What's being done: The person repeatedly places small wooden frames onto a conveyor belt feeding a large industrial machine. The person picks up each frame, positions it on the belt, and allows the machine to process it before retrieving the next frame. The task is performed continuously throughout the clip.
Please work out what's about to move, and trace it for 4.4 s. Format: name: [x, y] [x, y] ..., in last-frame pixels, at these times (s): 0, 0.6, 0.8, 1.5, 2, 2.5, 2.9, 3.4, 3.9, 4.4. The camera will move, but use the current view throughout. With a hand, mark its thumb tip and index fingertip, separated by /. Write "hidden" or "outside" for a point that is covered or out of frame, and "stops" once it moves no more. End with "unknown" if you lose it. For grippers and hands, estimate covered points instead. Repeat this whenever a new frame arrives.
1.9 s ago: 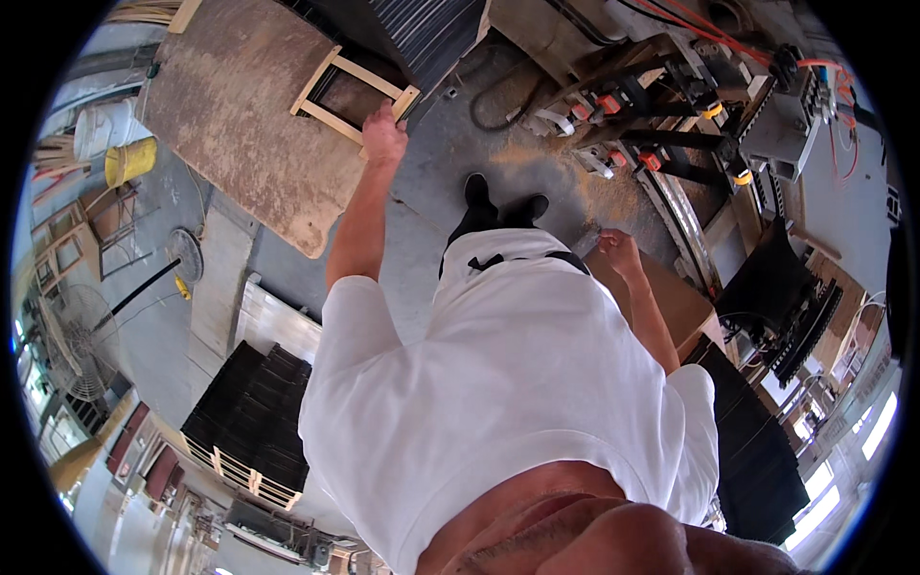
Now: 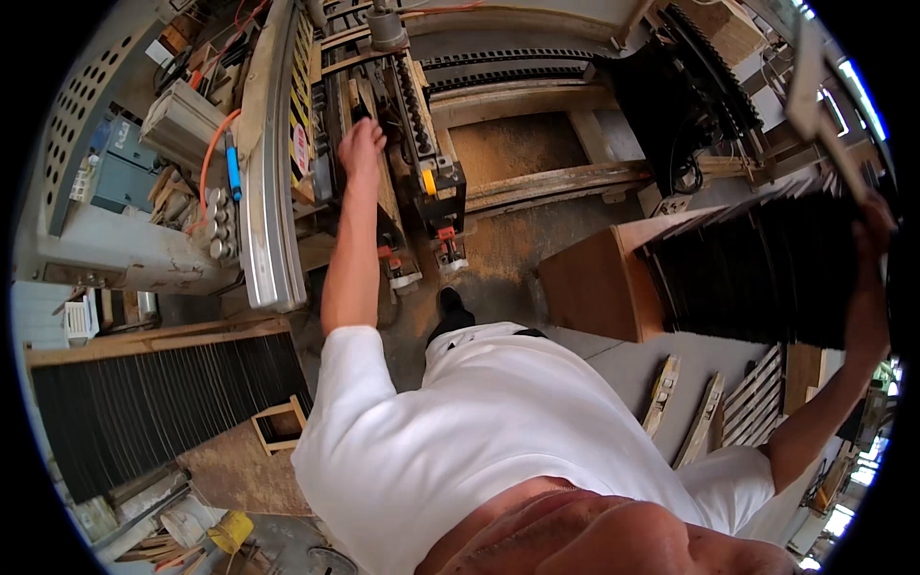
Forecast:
small wooden frame: [359, 47] [351, 56] [363, 78] [400, 257] [383, 346] [402, 385] [395, 411] [331, 462] [287, 427] [277, 436]
small wooden frame: [831, 122] [576, 105] [500, 89] [352, 94] [335, 62] [341, 54] [342, 55] [319, 70] hidden hidden
left hand: [362, 121]/[361, 120] [340, 64]/[345, 65] [358, 88]/[362, 84] [408, 307]/[400, 299] [398, 369]/[390, 369] [415, 399]/[411, 401] [411, 421]/[410, 424] [345, 474]/[345, 474] [293, 441]/[292, 444] [314, 413]/[294, 414]
right hand: [843, 225]/[844, 188] [584, 144]/[582, 129] [517, 118]/[512, 106] [359, 111]/[352, 109] [350, 68]/[340, 70] [347, 66]/[338, 67] [345, 62]/[343, 62] [312, 83]/[309, 75] [479, 296]/[479, 295] [490, 308]/[487, 308]

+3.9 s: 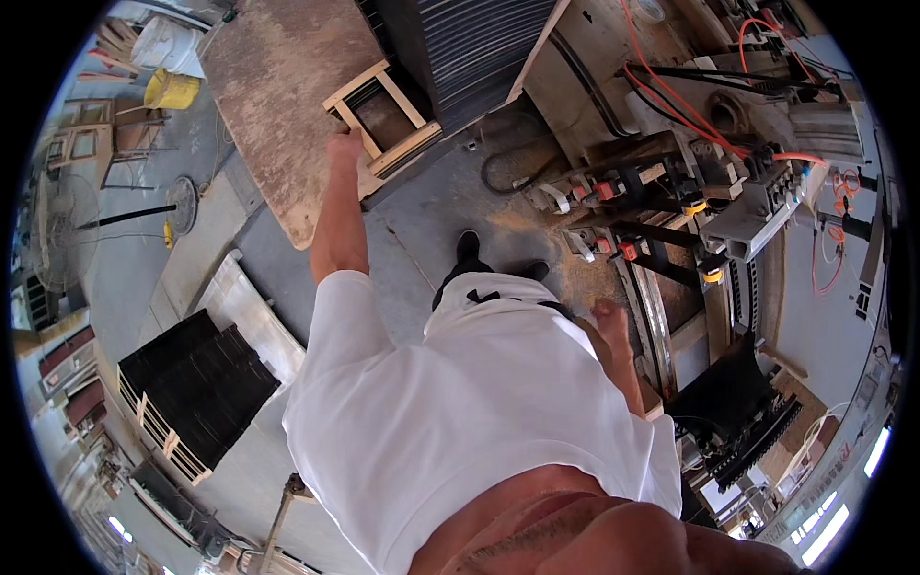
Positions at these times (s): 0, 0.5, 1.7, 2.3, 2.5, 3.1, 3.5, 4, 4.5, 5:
small wooden frame: hidden hidden [797, 189] [797, 189] [783, 168] [755, 235] [685, 282] [572, 266] [555, 270] [519, 274]
small wooden frame: hidden hidden hidden [766, 539] [764, 444] [784, 288] [774, 198] [786, 162] [787, 155] [781, 156]
left hand: [357, 127]/[349, 126] [415, 149]/[405, 125] [558, 266]/[563, 254] [762, 187]/[754, 184] [771, 159]/[763, 160] [724, 220]/[723, 219] [628, 278]/[627, 268] [533, 271]/[528, 262] [523, 269]/[524, 267] [492, 268]/[488, 266]
right hand: [597, 309]/[597, 307] [575, 312]/[573, 308] outside [727, 560]/[746, 555] [740, 477]/[753, 471] [766, 303]/[769, 300] [751, 196]/[753, 190] [770, 169]/[772, 159] [771, 157]/[769, 155] [774, 161]/[774, 156]

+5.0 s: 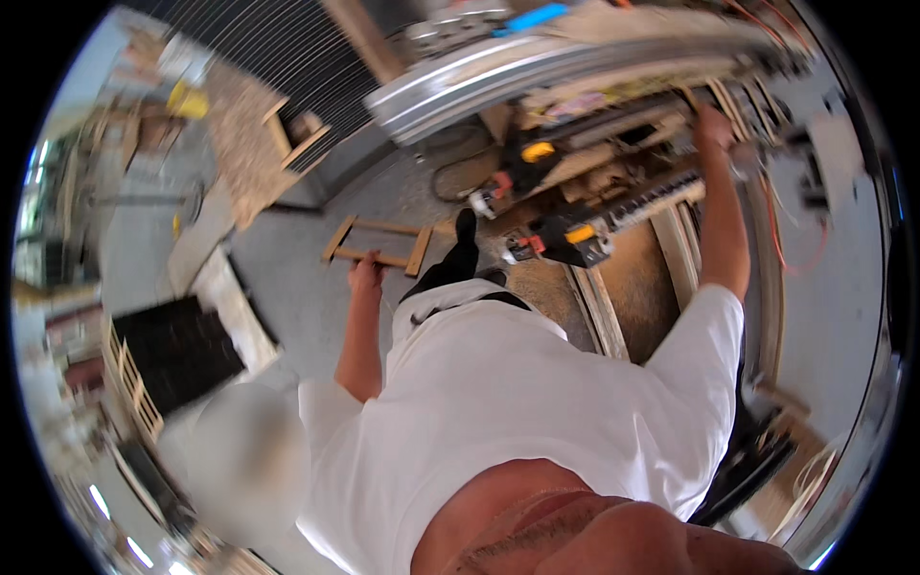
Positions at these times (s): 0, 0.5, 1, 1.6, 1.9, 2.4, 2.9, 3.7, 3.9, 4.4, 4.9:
small wooden frame: [377, 246] [289, 206] [296, 123] stops
small wooden frame: [712, 108] [701, 93] [708, 103] [717, 117] [720, 123] [720, 123] [720, 123] [681, 150] [606, 188] [465, 222] [406, 228]
small wooden frame: hidden hidden hidden hidden hidden hidden hidden [721, 296] [697, 188] [690, 122] [719, 107]
left hand: [371, 247]/[372, 247] [285, 221]/[287, 220] [285, 132]/[284, 135] [294, 164]/[293, 161] [360, 174]/[362, 172] [463, 241]/[464, 240] [636, 158]/[636, 155] [661, 152]/[664, 156] [567, 192]/[576, 189] [431, 234]/[439, 226] [391, 238]/[395, 232]
right hand: [708, 119]/[708, 115] [692, 96]/[696, 87] [482, 264]/[485, 257] [484, 298]/[490, 298] [557, 378]/[581, 370] outside unknown

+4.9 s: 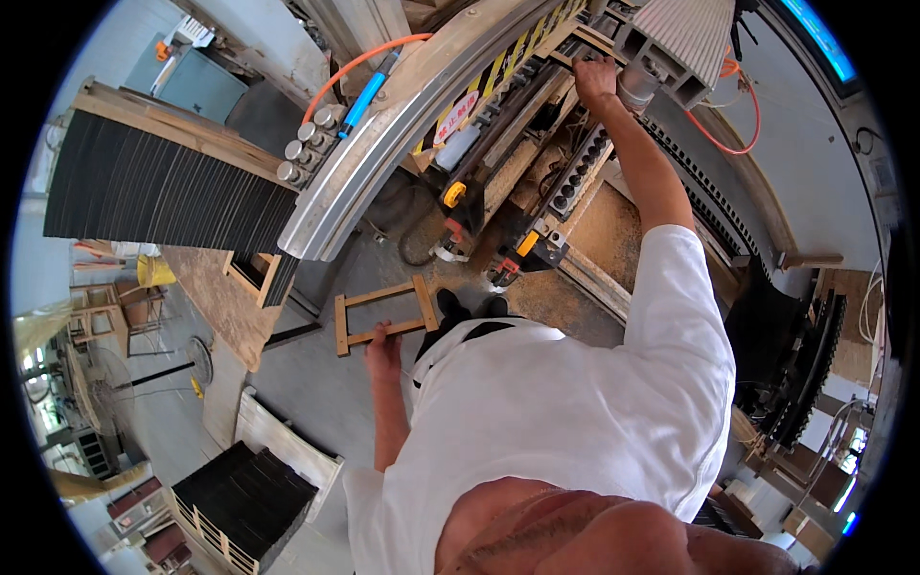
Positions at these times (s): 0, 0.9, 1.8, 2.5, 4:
small wooden frame: [385, 315] [319, 335] [265, 256] [241, 269] [253, 289]
left hand: [380, 327]/[382, 320] [321, 345]/[323, 345] [257, 264]/[262, 268] [286, 273]/[276, 262] [577, 101]/[568, 101]
right hand: [585, 76]/[580, 66] [588, 64]/[587, 60] [479, 318]/[480, 312] [480, 330]/[478, 325] outside

